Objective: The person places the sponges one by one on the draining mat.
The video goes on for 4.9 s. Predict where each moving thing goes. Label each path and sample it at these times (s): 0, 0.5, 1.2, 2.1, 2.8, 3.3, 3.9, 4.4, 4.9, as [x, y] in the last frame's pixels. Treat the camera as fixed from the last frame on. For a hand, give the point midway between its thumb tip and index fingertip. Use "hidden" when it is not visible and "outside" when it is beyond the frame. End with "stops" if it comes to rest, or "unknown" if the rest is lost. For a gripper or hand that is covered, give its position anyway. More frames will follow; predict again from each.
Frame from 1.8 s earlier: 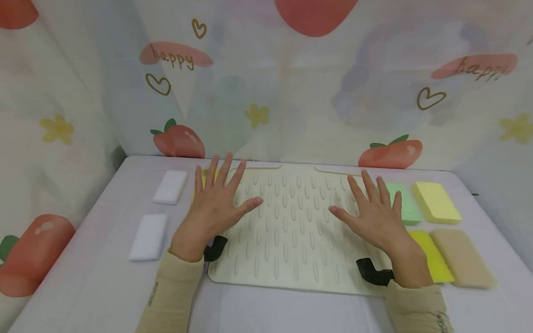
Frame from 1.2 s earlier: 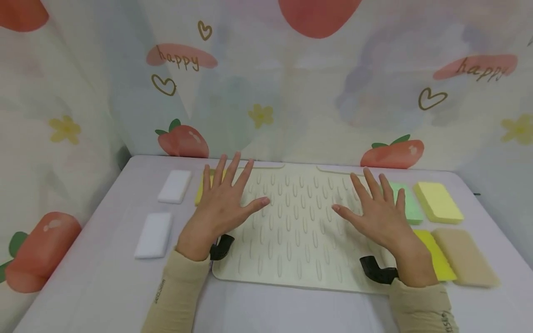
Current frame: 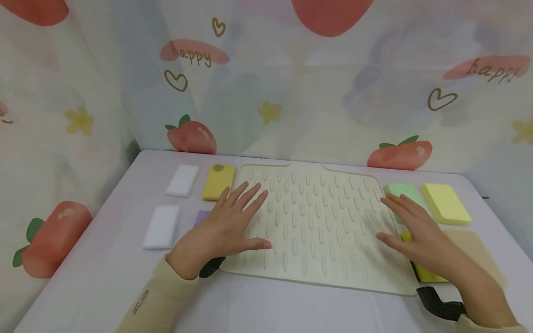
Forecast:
bright yellow scouring sponge: [426, 258] [426, 258] [426, 258] [421, 253] [419, 248] [396, 236] [372, 232] [356, 231] [341, 231]
left hand: [278, 217] [266, 228] [255, 235] [245, 243] stops
right hand: [388, 217] [398, 225] [407, 239] [426, 256] [425, 251] [402, 240] [378, 236] [362, 235] [346, 233]

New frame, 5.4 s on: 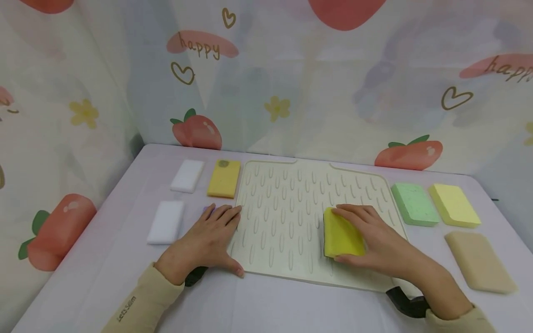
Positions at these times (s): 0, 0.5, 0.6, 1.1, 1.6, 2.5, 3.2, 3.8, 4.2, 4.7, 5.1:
bright yellow scouring sponge: [344, 232] [329, 234] [326, 234] [312, 237] [297, 240] [272, 242] [257, 237] stops
right hand: [340, 233] [326, 233] [324, 234] [310, 237] [294, 239] [270, 240] [256, 235] [254, 238] [252, 237] [264, 229] [282, 225]

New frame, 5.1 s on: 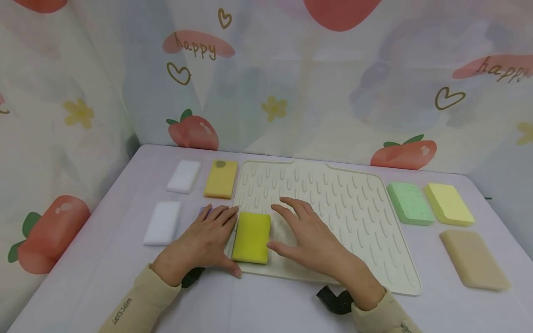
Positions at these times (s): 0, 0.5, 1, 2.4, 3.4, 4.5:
right hand: [279, 225] [297, 222] [316, 221] [383, 228] [431, 233] [459, 238]

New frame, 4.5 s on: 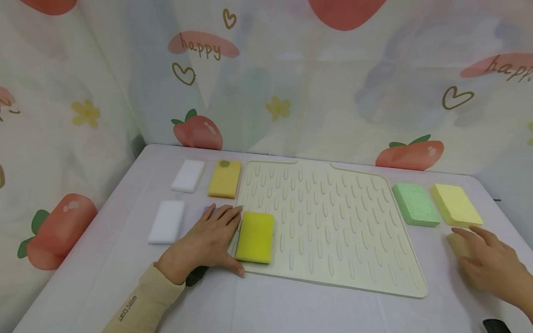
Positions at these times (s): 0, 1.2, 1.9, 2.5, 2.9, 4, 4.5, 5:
beige sponge: [482, 262] [478, 258] [467, 254] [444, 249] [435, 248] [402, 242] [387, 239] [370, 239]
right hand: [466, 241] [467, 236] [454, 234] [434, 231] [424, 230] [396, 222] [381, 220] [364, 219]

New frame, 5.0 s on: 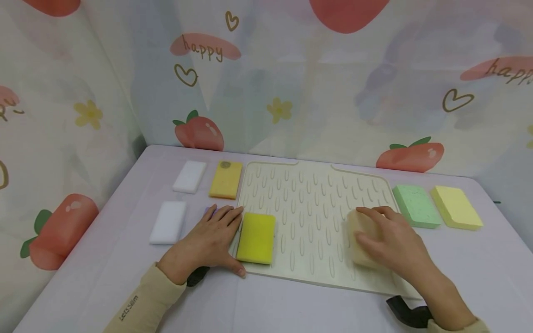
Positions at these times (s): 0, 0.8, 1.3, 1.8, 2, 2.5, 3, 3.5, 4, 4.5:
beige sponge: [371, 240] [344, 239] [331, 240] [316, 241] [312, 243] [309, 244] [307, 245] [299, 242] stops
right hand: [365, 220] [341, 220] [328, 221] [316, 223] [310, 225] [305, 229] [309, 242] [301, 240] stops

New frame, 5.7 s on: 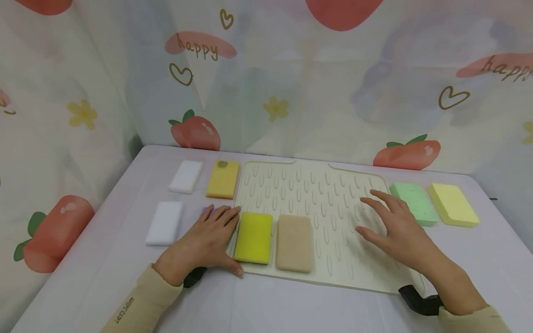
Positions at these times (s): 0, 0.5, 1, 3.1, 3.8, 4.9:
right hand: [367, 215] [387, 213] [401, 209] [408, 203] stops

